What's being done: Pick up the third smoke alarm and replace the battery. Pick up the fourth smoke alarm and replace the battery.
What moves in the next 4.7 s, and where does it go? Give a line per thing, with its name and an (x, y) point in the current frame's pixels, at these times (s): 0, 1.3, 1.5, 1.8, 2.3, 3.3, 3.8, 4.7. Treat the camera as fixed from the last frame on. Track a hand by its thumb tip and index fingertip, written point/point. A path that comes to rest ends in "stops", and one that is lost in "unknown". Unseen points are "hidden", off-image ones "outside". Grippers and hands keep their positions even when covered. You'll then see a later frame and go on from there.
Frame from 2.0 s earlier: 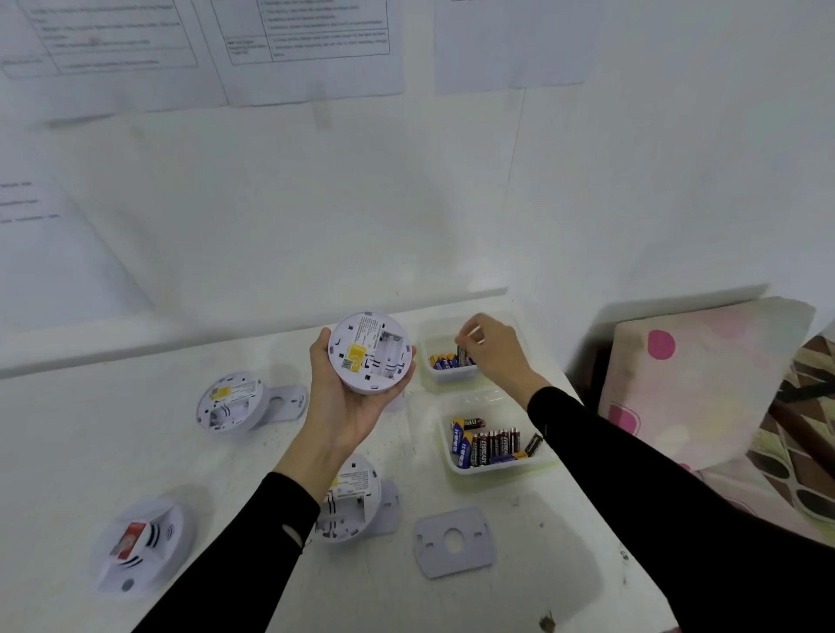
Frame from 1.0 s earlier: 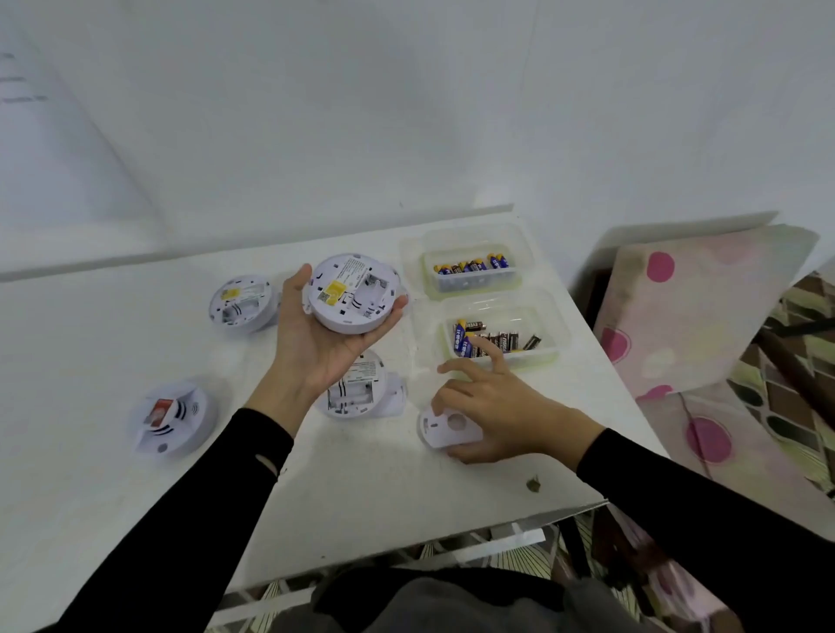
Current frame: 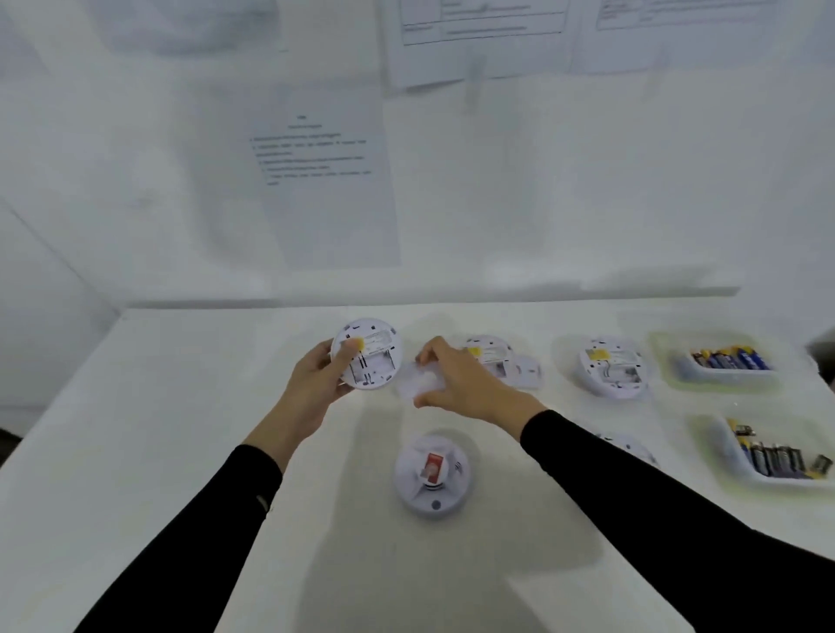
white round smoke alarm: (434, 474) (432, 472) (444, 449) (481, 392) (563, 382) (650, 387) (714, 396) (688, 354)
white mounting plate: hidden hidden hidden (484, 388) (571, 380) (738, 548) stops
red AA battery: hidden hidden hidden hidden hidden (683, 399) (752, 412) (788, 325)
red AA battery: hidden hidden hidden hidden hidden (670, 394) (739, 405) (709, 359)
left hand: (355, 342)/(358, 342) (431, 428)/(424, 400) (465, 437)/(458, 406) (470, 358)/(497, 348) (543, 337)/(576, 336) (652, 360)/(677, 360) (706, 357)/(749, 356) (674, 322)/(714, 318)
right hand: (413, 405)/(422, 364) (431, 519)/(437, 431) (439, 491)/(449, 410) (484, 415)/(498, 354) (595, 429)/(578, 345) (789, 590)/(747, 522) outside (809, 309)/(821, 309)

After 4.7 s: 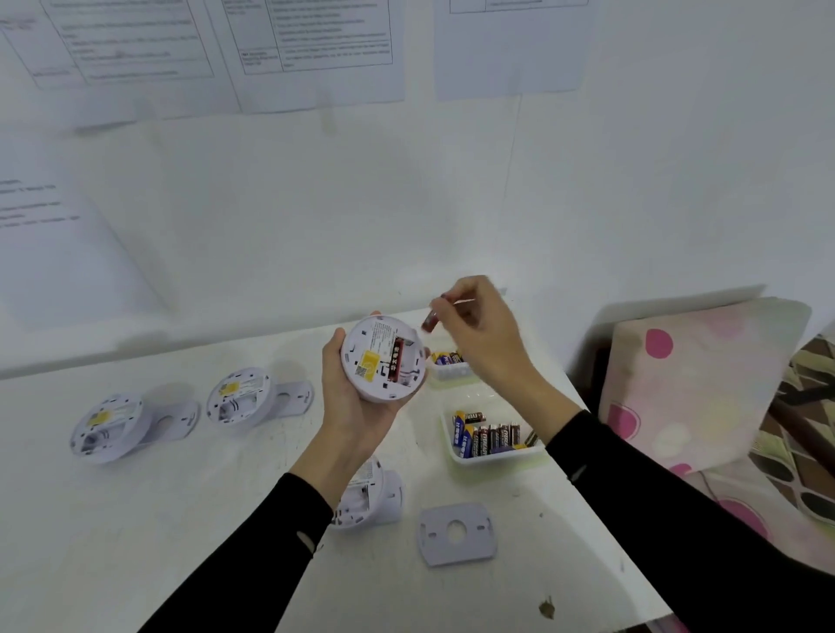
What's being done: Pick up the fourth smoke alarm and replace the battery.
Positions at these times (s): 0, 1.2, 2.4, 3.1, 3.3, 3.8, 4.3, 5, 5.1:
white round smoke alarm: (384, 358) (390, 359) (368, 354) (404, 378) (409, 385) (414, 383) (412, 376) (433, 373) (436, 374)
red AA battery: (432, 318) hidden hidden (467, 351) stops
red AA battery: (395, 359) (402, 361) (448, 357) (448, 357) (448, 357) (448, 357) (448, 357) hidden hidden
black Eveready AA battery: (474, 418) (474, 418) (474, 418) (474, 418) (474, 418) (474, 418) (476, 416) (453, 388) (446, 392)
left hand: (349, 330)/(389, 321) (364, 325)/(401, 323) (339, 337)/(391, 339) (379, 351)/(431, 361) (385, 357)/(435, 367) (392, 357)/(438, 364) (388, 352)/(436, 360) (402, 347)/(451, 355) (405, 348)/(456, 357)
right hand: (436, 302)/(447, 301) (402, 382)/(392, 323) (442, 342)/(444, 343) (482, 407)/(484, 408) (479, 413)/(477, 408) (498, 407)/(495, 408) (492, 407)/(489, 406) (477, 381)/(469, 367) (470, 382)/(462, 370)

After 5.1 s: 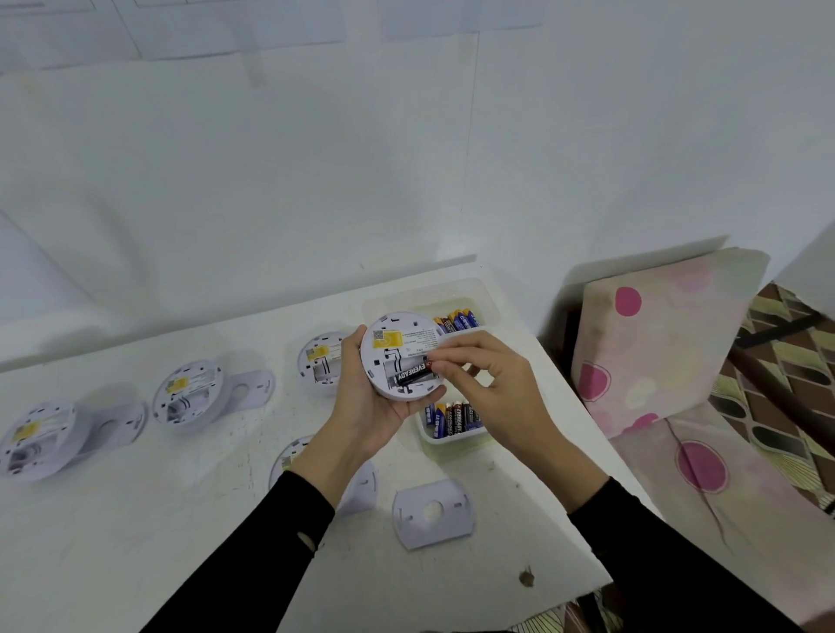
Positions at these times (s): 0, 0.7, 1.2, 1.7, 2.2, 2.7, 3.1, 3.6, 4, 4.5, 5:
white round smoke alarm: (402, 355) (401, 349) (386, 347) (383, 348) (390, 352) (400, 354) (410, 353) (402, 361) (403, 362) (359, 357) (344, 365)
white mounting plate: (433, 513) (433, 513) (433, 513) (433, 513) (433, 513) (433, 513) (433, 513) (433, 513) (433, 513) (429, 522) (405, 470)
black Eveready AA battery: (412, 375) (401, 373) (392, 369) (388, 370) (394, 377) (404, 377) (416, 372) (408, 383) (410, 384) (371, 374) (361, 379)
black Eveready AA battery: hidden hidden (458, 418) (452, 373) (396, 364) (405, 362) (414, 360) (407, 372) (410, 372) (369, 365) (356, 371)
left hand: (366, 329)/(422, 334) (367, 319)/(420, 325) (357, 321)/(408, 324) (352, 323)/(404, 325) (358, 325)/(411, 328) (363, 325)/(417, 327) (377, 325)/(401, 320) (400, 374)/(396, 322) (401, 378)/(393, 322) (356, 377)/(352, 335) (340, 372)/(339, 340)
right hand: (438, 363)/(429, 350) (422, 367)/(415, 355) (445, 395)/(441, 391) (458, 353)/(456, 354) (396, 354)/(383, 345) (400, 362)/(399, 320) (437, 336)/(418, 325) (437, 335)/(419, 326) (439, 337)/(421, 326) (415, 517)/(402, 494) (399, 505)/(390, 443)

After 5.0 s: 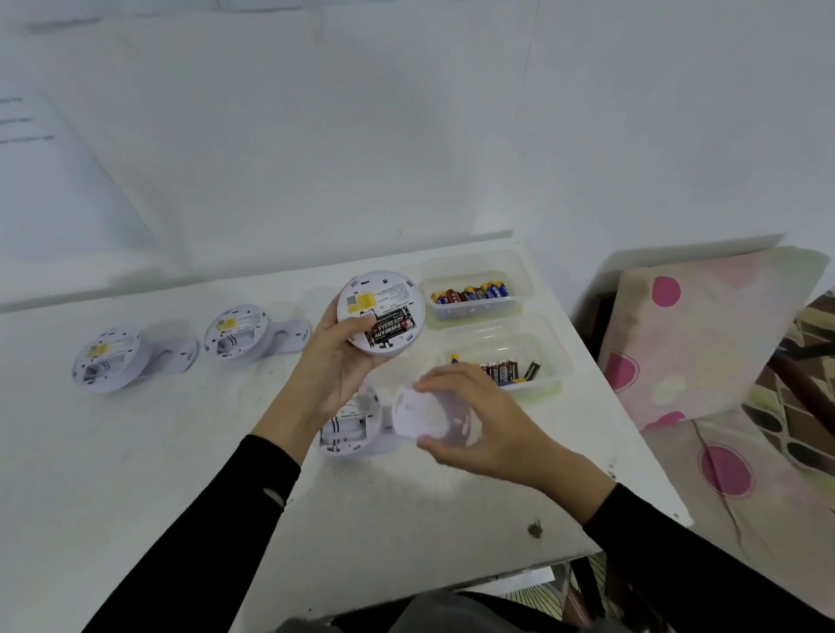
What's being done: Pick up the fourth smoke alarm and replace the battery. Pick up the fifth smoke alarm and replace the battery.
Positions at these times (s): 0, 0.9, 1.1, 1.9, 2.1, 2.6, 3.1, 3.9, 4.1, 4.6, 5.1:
white round smoke alarm: (381, 312) (416, 284) (418, 279) (345, 304) (261, 334) (160, 445) (167, 445) stops
white mounting plate: (429, 414) (420, 272) (422, 266) (348, 300) hidden hidden hidden hidden hidden hidden hidden
white round smoke alarm: (347, 422) (347, 422) (347, 422) (347, 422) (347, 422) (347, 422) (347, 422) (390, 338) (418, 331) stops
blue and yellow AA battery: (472, 376) (472, 376) (472, 376) (472, 376) (472, 376) (472, 376) (472, 376) (472, 376) (472, 376) (474, 378) (475, 309)
left hand: (377, 315)/(377, 290) (378, 265)/(412, 256) (378, 266)/(414, 255) (314, 285)/(353, 279) (283, 342)/(237, 302) (187, 458)/(159, 420) (192, 441)/(148, 403) (356, 321)/(376, 315) (383, 315)/(392, 310) (384, 317)/(394, 311) (385, 311)/(398, 307)
right hand: (422, 439)/(419, 384) (406, 297)/(430, 244) (408, 293)/(436, 239) (363, 276)/(371, 258) (346, 271)/(308, 280) (236, 405)/(210, 413) (232, 420)/(212, 413) (430, 336)/(412, 299) (451, 327)/(454, 299) (476, 358)/(467, 358) (488, 298)/(492, 289)

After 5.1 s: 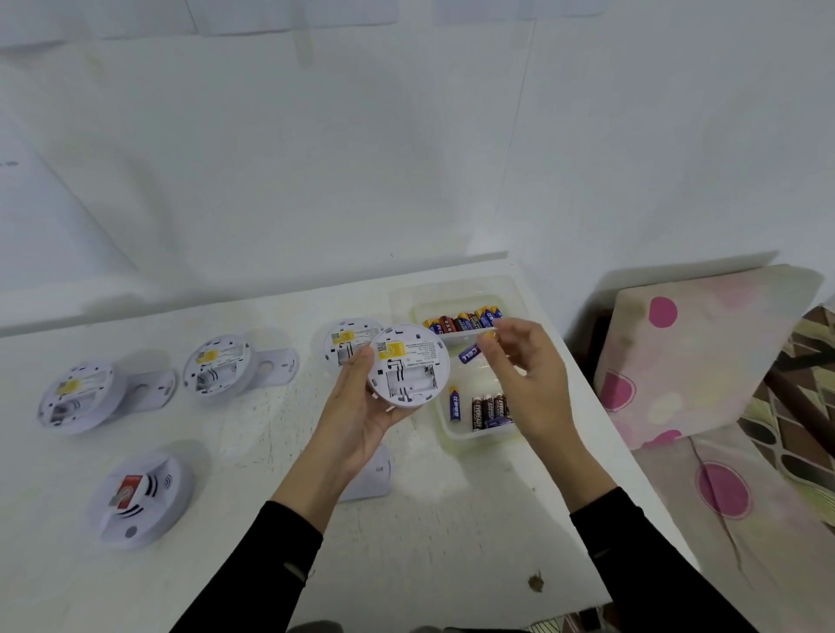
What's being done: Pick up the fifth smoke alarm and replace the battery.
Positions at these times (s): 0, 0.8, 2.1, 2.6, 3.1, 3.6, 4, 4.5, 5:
white round smoke alarm: (408, 365) (415, 357) (406, 359) (411, 361) (416, 361) (392, 370) (294, 398) (292, 376) (339, 358)
white mounting plate: (367, 474) (367, 474) (367, 474) (367, 474) (367, 474) (367, 474) (352, 476) (357, 402) (335, 355)
blue and yellow AA battery: (471, 351) (415, 381) (410, 381) (406, 385) (425, 380) (392, 394) (301, 421) (303, 396) hidden
blue and yellow AA battery: (454, 405) hidden (435, 350) (410, 373) (423, 370) (396, 383) (296, 411) (296, 385) hidden
left hand: (375, 349)/(389, 341) (380, 341)/(402, 326) (374, 338)/(395, 328) (375, 340)/(404, 331) (383, 342)/(410, 330) (355, 349)/(380, 335) (252, 389)/(282, 369) (246, 375)/(274, 353) (306, 362)/(329, 333)
right hand: (484, 338)/(489, 327) (439, 372)/(439, 373) (438, 354)/(434, 337) (416, 370)/(392, 358) (395, 374)/(424, 318) (378, 370)/(407, 312) (357, 501)/(348, 437) (350, 438)/(374, 375) (325, 381)/(351, 324)

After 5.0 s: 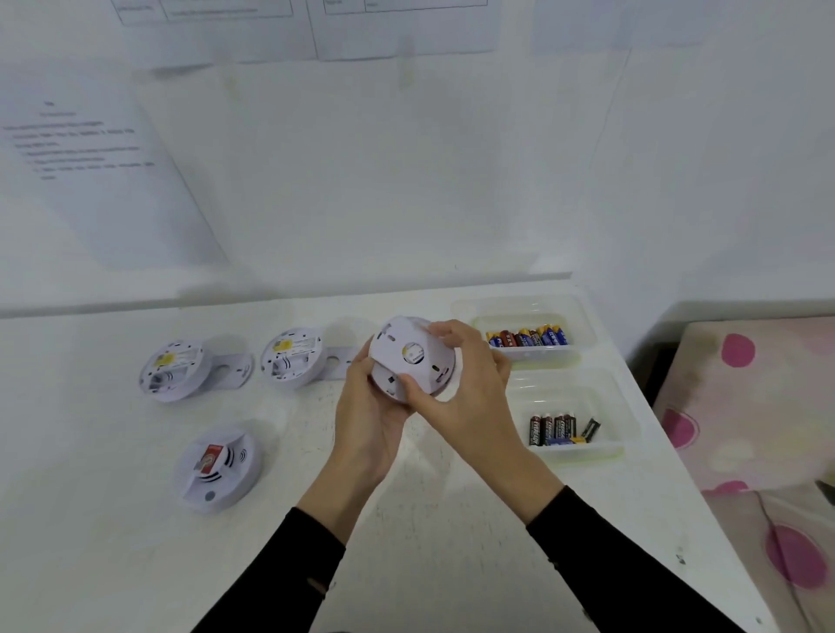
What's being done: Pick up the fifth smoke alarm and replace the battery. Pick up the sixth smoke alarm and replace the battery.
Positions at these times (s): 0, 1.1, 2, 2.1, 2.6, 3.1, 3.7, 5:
white round smoke alarm: (411, 359) (412, 362) (390, 377) (383, 397) (383, 433) (387, 439) (393, 446) (393, 446)
white round smoke alarm: (419, 349) (419, 349) (419, 349) (419, 349) (419, 349) (419, 349) (419, 349) (468, 336)
left hand: (382, 359)/(403, 335) (369, 333)/(418, 334) (404, 382)/(375, 338) (414, 429)/(366, 357) (423, 460)/(363, 396) (415, 466)/(373, 422) (406, 454)/(354, 401) (431, 313)/(463, 317)
right hand: (401, 379)/(432, 327) (397, 381)/(427, 328) (451, 346)/(422, 350) (452, 368)/(423, 374) (448, 397)/(419, 398) (443, 402)/(419, 397) (441, 399)/(424, 392) (526, 424)/(535, 411)

